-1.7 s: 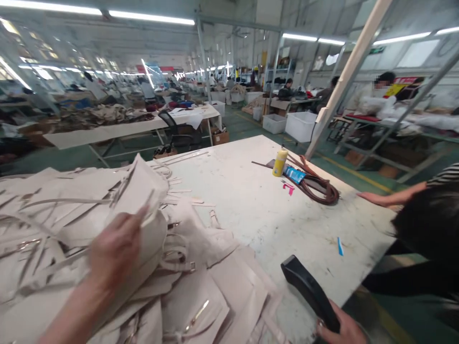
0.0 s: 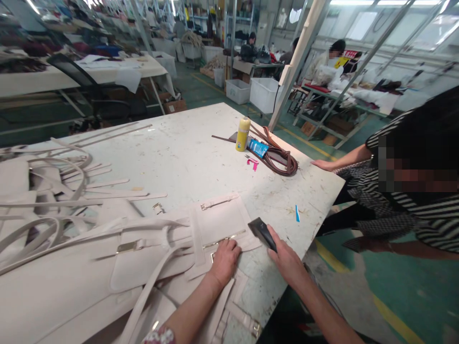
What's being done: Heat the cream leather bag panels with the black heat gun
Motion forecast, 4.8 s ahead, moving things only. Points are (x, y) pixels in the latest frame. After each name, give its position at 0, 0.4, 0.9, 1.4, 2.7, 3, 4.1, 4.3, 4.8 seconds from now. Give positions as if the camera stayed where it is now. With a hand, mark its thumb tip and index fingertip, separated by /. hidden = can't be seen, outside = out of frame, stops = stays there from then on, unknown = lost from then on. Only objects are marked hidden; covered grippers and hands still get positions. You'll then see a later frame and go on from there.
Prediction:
black heat gun: (263, 235) (264, 220) (265, 208) (257, 208) (225, 219) (226, 220) (241, 257) (245, 264) (261, 250)
cream leather bag panel with clasp: (195, 241) (206, 249) (206, 247) (206, 246) (217, 247) (217, 248) (231, 222) stops
left hand: (241, 257)/(243, 257) (252, 278)/(253, 251) (251, 280)/(253, 252) (251, 280)/(254, 252) (230, 264)/(226, 242) (232, 265)/(226, 242) (219, 240)/(230, 227) stops
right hand: (273, 253)/(270, 228) (273, 231)/(269, 211) (272, 215)/(268, 198) (267, 217)/(262, 199) (232, 226)/(226, 208) (232, 225)/(225, 208) (255, 273)/(246, 248) (256, 279)/(244, 254) (271, 265)/(266, 241)

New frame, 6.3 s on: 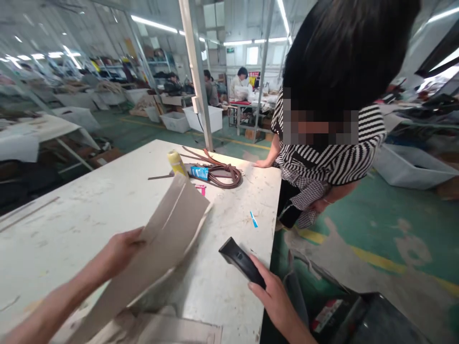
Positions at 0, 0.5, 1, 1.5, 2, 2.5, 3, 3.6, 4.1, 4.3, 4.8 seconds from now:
black heat gun: (242, 263) (254, 260) (232, 243) (235, 244) (225, 235) (245, 240) (226, 236) (228, 226) (211, 222) (218, 225) (220, 219)
cream leather bag panel with clasp: (151, 253) (157, 297) (163, 296) (163, 295) (163, 290) (166, 290) (166, 294) (177, 296) stops
left hand: (147, 245)/(154, 237) (176, 267)/(180, 246) (208, 292)/(213, 265) (208, 293)/(213, 266) (223, 273)/(222, 252) (224, 265)/(228, 248) (224, 266)/(227, 250) (230, 265)/(231, 248) (233, 267)/(233, 251) (234, 266)/(234, 251) (237, 265)/(235, 251)
right hand: (254, 285)/(251, 257) (263, 274)/(261, 251) (239, 251)/(235, 232) (243, 249)/(238, 231) (234, 239)/(228, 224) (253, 247)/(249, 230) (235, 243)/(230, 226) (234, 232)/(233, 217) (218, 226)/(215, 213) (222, 228)/(220, 215) (225, 218)/(224, 207)

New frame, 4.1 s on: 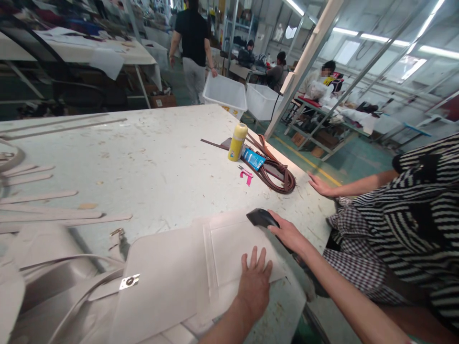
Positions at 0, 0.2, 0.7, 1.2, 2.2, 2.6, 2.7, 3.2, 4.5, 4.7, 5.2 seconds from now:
black heat gun: (263, 220) (270, 227) (272, 221) (269, 212) (227, 233) (234, 237) (233, 237) (233, 230) (246, 240) (242, 235) (254, 265)
cream leather bag panel with clasp: (204, 275) (207, 273) (205, 272) (211, 274) (217, 276) (221, 276) (222, 277) (227, 276) (221, 272) (219, 270) (223, 276)
left hand: (271, 283)/(275, 264) (275, 285)/(276, 266) (276, 284)/(276, 265) (284, 300)/(284, 279) (206, 235)/(210, 232) (211, 234)/(214, 231) (212, 233)/(215, 230) (214, 233)/(216, 232) (220, 227)/(218, 225) (219, 227)/(217, 224) (215, 234)/(218, 228)
right hand: (273, 230)/(270, 212) (276, 235)/(273, 217) (281, 225)/(279, 210) (276, 219)/(276, 206) (235, 245)/(234, 223) (243, 250)/(242, 226) (241, 251)/(240, 227) (242, 244)/(241, 221) (246, 260)/(252, 235) (243, 255)/(249, 231) (267, 283)/(261, 253)

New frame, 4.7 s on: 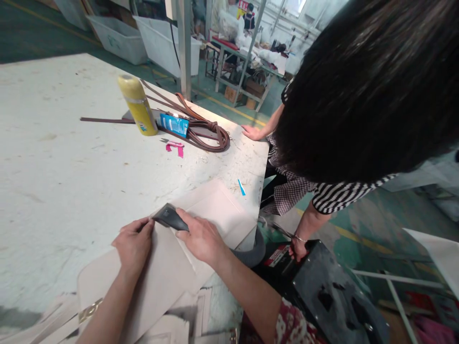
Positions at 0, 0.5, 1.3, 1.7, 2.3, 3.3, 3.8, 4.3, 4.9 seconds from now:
black heat gun: (171, 218) (196, 235) (150, 224) (177, 206) (196, 254) (211, 265) (197, 267) (200, 253) (195, 244)
cream leather bag panel with clasp: (172, 258) (176, 261) (180, 259) (177, 256) (171, 232) (173, 235) stops
left hand: (154, 221)/(153, 219) (149, 232)/(152, 223) (147, 235)/(125, 218) (151, 223)/(154, 220) (174, 247)/(174, 226) (174, 249)/(174, 228) (171, 247)/(171, 225) (169, 250)/(170, 226) (165, 253)/(169, 230)
right hand: (180, 235)/(180, 209) (211, 243)/(200, 222) (163, 232)/(156, 208) (188, 218)/(183, 195) (214, 263)/(200, 241) (228, 276)/(214, 252) (216, 276)/(203, 251) (214, 259)/(200, 237) (211, 252)/(200, 229)

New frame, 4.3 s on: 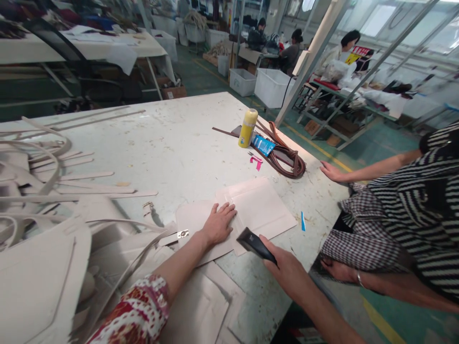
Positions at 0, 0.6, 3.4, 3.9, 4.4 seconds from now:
black heat gun: (256, 246) (256, 236) (249, 249) (256, 244) (246, 236)
right hand: (266, 258)/(260, 233) (268, 251)/(263, 227) (262, 258)/(252, 234) (268, 259)/(261, 232) (259, 251)/(254, 227)

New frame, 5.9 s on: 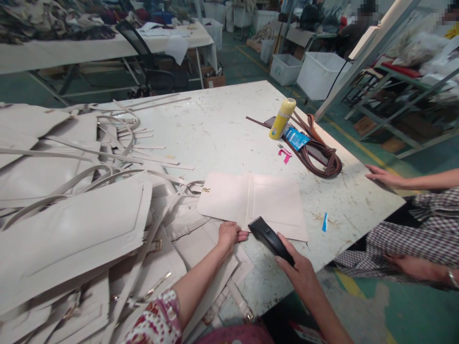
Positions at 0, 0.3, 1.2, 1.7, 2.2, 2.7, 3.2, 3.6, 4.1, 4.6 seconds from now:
black heat gun: (271, 240) (272, 242) (259, 231) (252, 241) (268, 233) (256, 243) (256, 243) (254, 230) (250, 230) (266, 234)
left hand: (243, 230)/(242, 227) (243, 227)/(243, 228) (230, 220)/(237, 227) (226, 217)/(237, 229) (237, 223)/(239, 229) (236, 219)/(238, 227) (232, 214)/(238, 227) (228, 211)/(240, 225) (225, 209)/(239, 221) (228, 209)/(232, 210)
right hand: (280, 257)/(279, 235) (280, 256)/(280, 235) (268, 248)/(267, 226) (262, 258)/(258, 234) (274, 248)/(276, 227) (266, 259)/(264, 235) (264, 259)/(261, 235) (263, 247)/(262, 225) (258, 248)/(255, 223) (272, 248)/(272, 227)

